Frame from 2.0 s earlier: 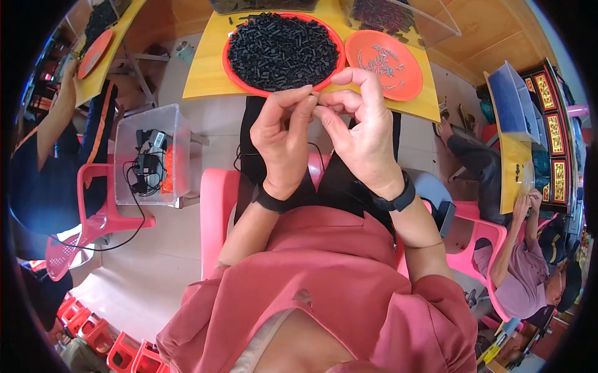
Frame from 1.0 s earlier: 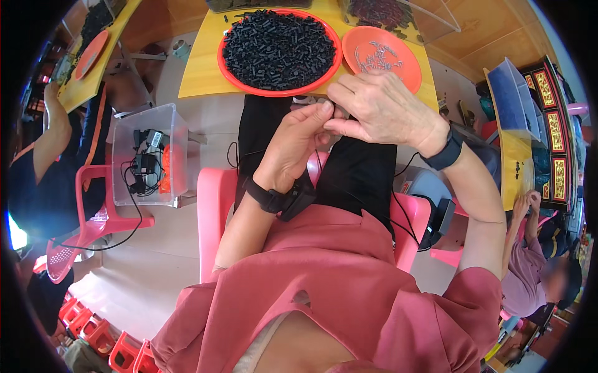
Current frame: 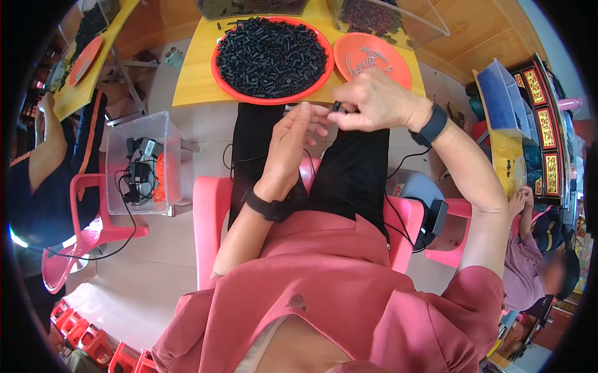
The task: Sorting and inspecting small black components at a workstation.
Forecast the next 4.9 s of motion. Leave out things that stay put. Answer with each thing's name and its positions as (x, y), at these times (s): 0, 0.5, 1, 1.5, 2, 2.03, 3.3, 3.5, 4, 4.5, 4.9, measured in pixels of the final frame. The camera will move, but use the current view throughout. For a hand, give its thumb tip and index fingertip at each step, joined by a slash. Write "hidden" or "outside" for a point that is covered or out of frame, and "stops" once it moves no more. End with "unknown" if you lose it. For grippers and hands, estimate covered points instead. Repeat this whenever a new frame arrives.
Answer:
small black plastic clip: (336, 106) outside hidden hidden hidden hidden hidden hidden hidden hidden hidden
right hand: (337, 118)/(354, 109) outside/(377, 3) (306, 56)/(304, 50) (302, 56)/(309, 50) (305, 68)/(307, 57) (305, 68)/(307, 57) (333, 71)/(336, 71) (338, 96)/(341, 97) (336, 104)/(351, 112) (338, 100)/(351, 109) (343, 96)/(357, 105)

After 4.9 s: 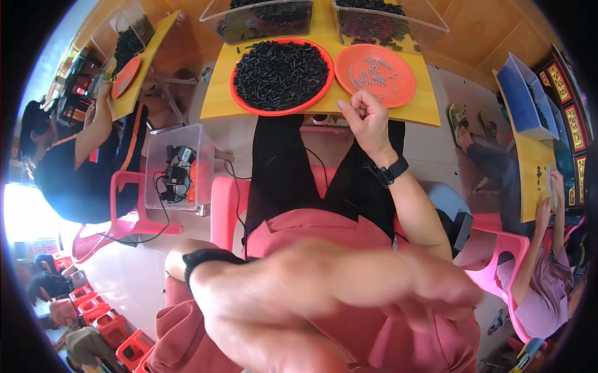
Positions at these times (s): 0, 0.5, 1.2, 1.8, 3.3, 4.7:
left hand: (280, 362)/(441, 273) outside/(430, 359) (462, 363)/(511, 328) (353, 215)/(365, 205) (298, 125)/(298, 122) (315, 64)/(313, 61)
right hand: (340, 104)/(355, 112) (350, 99)/(363, 108) (356, 97)/(369, 106) (343, 115)/(352, 120) (337, 121)/(337, 128) (343, 120)/(341, 127)

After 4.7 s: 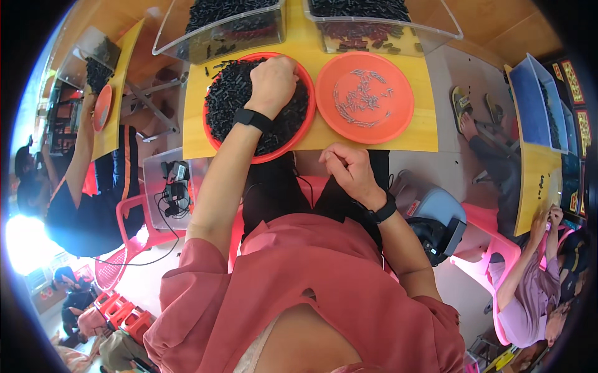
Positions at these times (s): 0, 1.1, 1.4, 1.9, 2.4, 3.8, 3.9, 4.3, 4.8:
tiny metal spring: hidden hidden hidden hidden hidden (345, 101) (345, 100) (353, 106) (358, 108)
left hand: (294, 78)/(291, 74) (317, 130)/(320, 128) (355, 117)/(362, 115) (348, 127)/(357, 131) (334, 117)/(341, 119) (338, 101)/(339, 102) (341, 102)/(338, 101) (351, 113)/(350, 108) (352, 112)/(352, 106)
right hand: (327, 157)/(326, 162) (396, 115)/(402, 112) (380, 113)/(385, 109) (356, 136)/(359, 126) (350, 136)/(351, 128) (356, 109)/(362, 107) (357, 109)/(360, 108) (359, 112)/(356, 118) (366, 111)/(359, 117)

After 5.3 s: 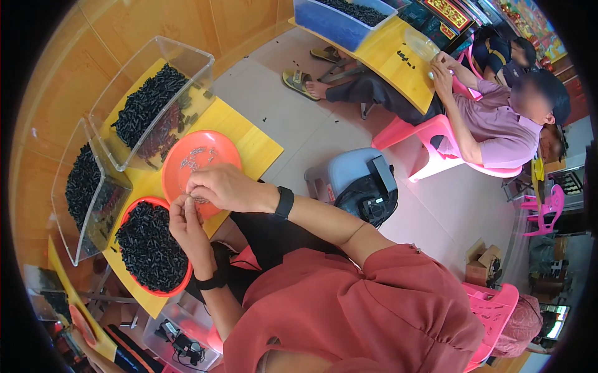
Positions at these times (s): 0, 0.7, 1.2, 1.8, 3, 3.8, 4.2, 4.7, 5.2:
small black plastic clip piece: hidden hidden (193, 192) (194, 200) (185, 213) (166, 241) (164, 241) (148, 253) (151, 250)
tiny metal spring: (193, 191) (193, 186) (192, 188) (191, 191) (188, 213) hidden hidden hidden hidden
left hand: (188, 199)/(192, 198) (190, 191)/(195, 190) (192, 194)/(200, 191) (187, 203)/(189, 192) (178, 217)/(181, 207) (160, 244)/(160, 233) (159, 247)/(160, 237) (145, 259)/(144, 251) (147, 256)/(145, 248)
right hand: (196, 193)/(194, 191) (200, 185)/(198, 182) (200, 186)/(197, 186) (197, 185)/(191, 183) (193, 213)/(189, 208) (173, 242)/(168, 239) (162, 234)/(162, 228) (157, 206)/(160, 198) (159, 207)/(160, 200)

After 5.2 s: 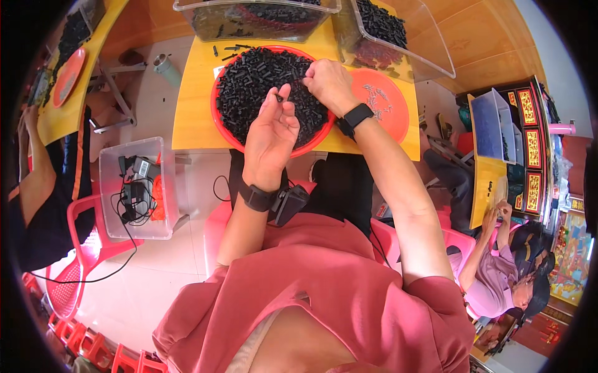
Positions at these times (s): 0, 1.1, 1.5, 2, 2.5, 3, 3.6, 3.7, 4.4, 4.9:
small black plastic clip piece: (279, 98) (316, 112) (319, 117) (332, 123) (343, 136) (353, 158) (352, 154) (353, 152) (365, 135) hidden
small black plastic clip piece: hidden (322, 117) (323, 120) (334, 126) (346, 137) (355, 159) (353, 155) (354, 153) (366, 135) hidden
left hand: (270, 97)/(274, 89) (304, 109)/(312, 101) (309, 112)/(318, 105) (322, 118)/(331, 109) (334, 127)/(345, 124) (349, 150)/(356, 161) (344, 142)/(355, 158) (345, 139)/(357, 157) (342, 141)/(350, 150) (333, 139)/(344, 145)
right hand: (307, 81)/(311, 78) (325, 126)/(335, 99) (326, 128)/(345, 102) (337, 134)/(358, 111) (347, 149)/(355, 128) (353, 168)/(364, 154) (353, 164)/(367, 156) (353, 161)/(368, 154) (364, 142)/(378, 139) (342, 88)/(343, 84)

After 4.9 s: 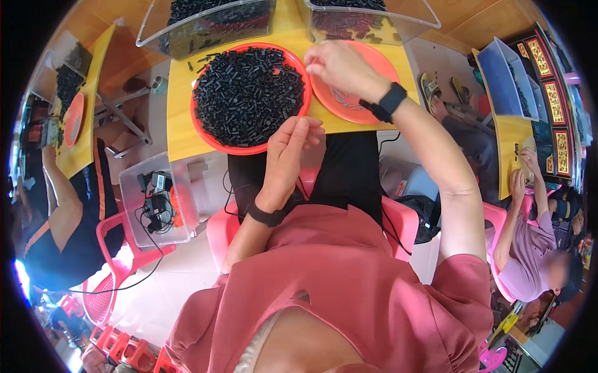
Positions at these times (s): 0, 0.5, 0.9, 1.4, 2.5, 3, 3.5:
small black plastic clip piece: hidden hidden (298, 71) hidden hidden hidden (310, 176)
left hand: (304, 121)/(321, 124) (314, 119)/(324, 127) (301, 121)/(314, 129) (306, 136)/(312, 129) (312, 165)/(314, 167) (310, 173)/(312, 172) (306, 173)/(309, 172)
right hand: (312, 67)/(314, 63) (310, 73)/(310, 70) (304, 69)/(306, 65) (316, 136)/(318, 133) outside unknown

